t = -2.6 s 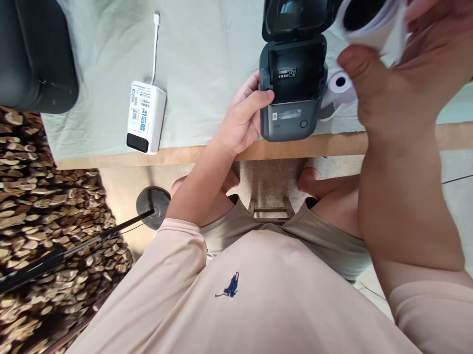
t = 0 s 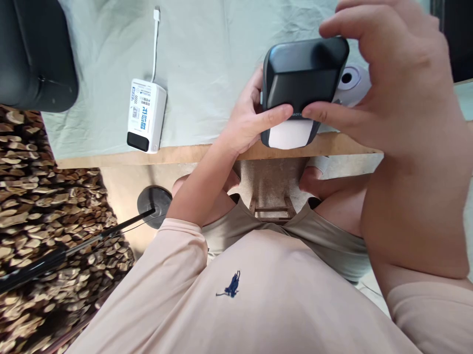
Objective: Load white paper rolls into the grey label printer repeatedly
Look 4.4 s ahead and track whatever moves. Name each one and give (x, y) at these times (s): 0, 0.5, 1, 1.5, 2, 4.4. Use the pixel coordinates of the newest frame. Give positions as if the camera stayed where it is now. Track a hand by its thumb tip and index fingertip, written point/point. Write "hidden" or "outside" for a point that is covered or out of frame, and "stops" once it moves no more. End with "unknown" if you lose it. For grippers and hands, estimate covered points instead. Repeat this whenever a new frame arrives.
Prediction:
grey label printer: (302, 88) (301, 89) (303, 87) (302, 81) stops
white paper roll with wide black core: (290, 133) (289, 133) (296, 129) (295, 119) (303, 90) (446, 19)
left hand: (291, 101)/(290, 69) (284, 90)/(291, 66) (272, 88)/(287, 64) (265, 83)/(283, 62) (273, 93)/(289, 63) (277, 91)/(288, 68)
right hand: (302, 115)/(311, 38) (297, 116)/(308, 51) (307, 113)/(310, 43) (319, 103)/(333, 20) (376, 13)/outside (404, 55)/outside

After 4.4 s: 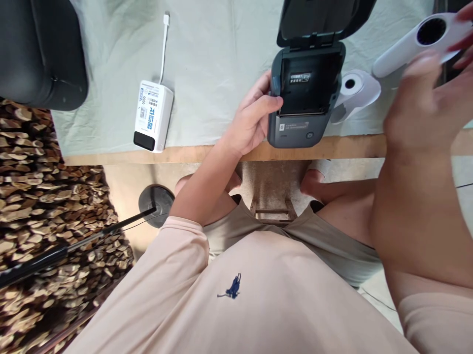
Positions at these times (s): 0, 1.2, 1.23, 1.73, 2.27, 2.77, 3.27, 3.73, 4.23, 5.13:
grey label printer: (307, 84) (299, 79) (299, 79) (303, 80) (306, 79) (304, 74) (296, 65) (303, 69) (309, 75) (305, 86)
white paper roll with narrow core: (353, 90) (392, 54) (392, 55) (408, 32) (317, 75) (306, 82) (293, 72) (301, 84) (308, 95) (294, 126)
left hand: (282, 95)/(292, 73) (273, 92)/(287, 77) (274, 92)/(287, 77) (282, 90)/(289, 70) (273, 88)/(295, 56) (285, 82)/(292, 48) (270, 67)/(286, 46) (293, 106)/(285, 49) (295, 124)/(288, 50) (285, 92)/(300, 68)
right hand: (406, 63)/(443, 3) (376, 86)/(400, 24) (377, 79)/(404, 21) (374, 68)/(433, 5) (318, 89)/(318, 75) (309, 88)/(308, 88) (295, 99)/(291, 103) (353, 66)/(335, 59) unknown

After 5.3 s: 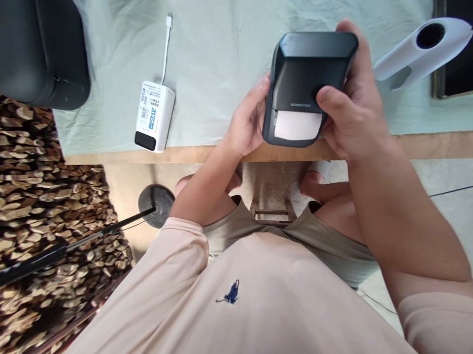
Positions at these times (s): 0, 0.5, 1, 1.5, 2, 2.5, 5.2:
grey label printer: (307, 87) (304, 85) (314, 79) (309, 81) (304, 76) (298, 73) (301, 73)
white paper roll with narrow core: (297, 125) (289, 122) (316, 93) (313, 96) (418, 50) (361, 93) (351, 102)
left hand: (269, 76)/(301, 67) (269, 74)/(284, 77) (290, 90)/(301, 66) (291, 94)/(305, 72) (281, 82)/(295, 76) (276, 76)/(292, 78) (278, 75)/(297, 77)
right hand: (318, 96)/(337, 27) (303, 125)/(330, 21) outside/(371, 74) (314, 97)/(308, 67) (419, 37)/(393, 14) (327, 108)/(356, 82) unknown

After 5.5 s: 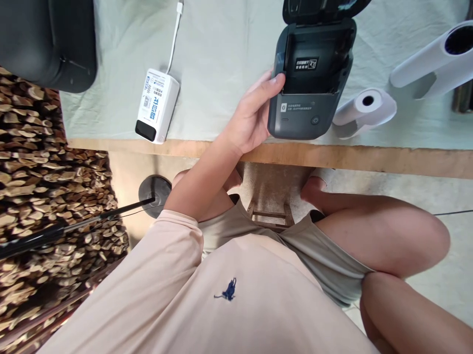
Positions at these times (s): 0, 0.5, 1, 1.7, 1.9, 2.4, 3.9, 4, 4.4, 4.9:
grey label printer: (312, 73) (311, 72) (313, 68) (311, 65) (311, 65) (309, 69) (314, 72) (316, 68) (306, 72) (305, 86)
white paper roll with wide black core: (436, 59) (436, 59) (436, 59) outside outside hidden (312, 93) (314, 91) (305, 109) (291, 132)
left hand: (285, 72)/(305, 78) (285, 72)/(306, 78) (286, 70)/(309, 70) (286, 72)/(307, 64) (285, 73)/(305, 69) (288, 74)/(304, 71) (302, 116)/(300, 73) (302, 118)/(301, 69) (299, 118)/(293, 56) (285, 95)/(300, 54)

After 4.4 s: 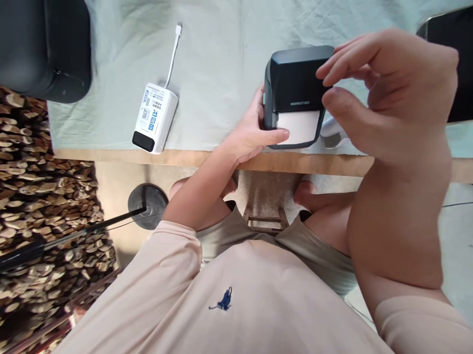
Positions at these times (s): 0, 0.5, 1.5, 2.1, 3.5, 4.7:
grey label printer: (297, 95) (297, 106) (298, 101) (303, 99) (300, 92) (302, 92)
white paper roll with wide black core: (298, 126) (286, 145) (289, 135) (308, 104) (415, 62) (423, 62)
white paper roll with narrow core: (333, 128) (333, 128) (333, 128) (333, 128) (333, 128) (349, 121)
left hand: (293, 132)/(285, 79) (280, 113)/(291, 79) (260, 88)/(288, 83) (282, 107)/(294, 85) (279, 99)/(296, 82) (282, 100)/(298, 80)
right hand: (325, 101)/(321, 87) (301, 128)/(309, 66) (305, 129)/(320, 53) (344, 67)/(324, 68) (362, 85)/(394, 78) (326, 125)/(341, 111)

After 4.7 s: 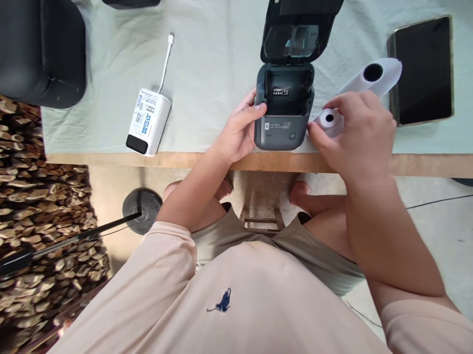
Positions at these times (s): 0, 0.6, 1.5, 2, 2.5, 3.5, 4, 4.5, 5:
grey label printer: (285, 95) (285, 95) (285, 96) (284, 94) (289, 98) (285, 108) (286, 105) (286, 97) (288, 98)
white paper roll with narrow core: (327, 121) (365, 81) (289, 99) (284, 105) (287, 113) (278, 139) (280, 134) (281, 113) (288, 106)
left hand: (267, 103)/(281, 84) (267, 103)/(280, 87) (270, 100)/(280, 86) (272, 117)/(276, 90) (276, 133)/(279, 86) (272, 109)/(282, 86) (257, 102)/(271, 93) (261, 95)/(281, 90) (272, 109)/(280, 92)
right hand: (311, 125)/(324, 112) (359, 96)/(374, 51) (292, 101)/(284, 103) (307, 94)/(299, 106) unknown

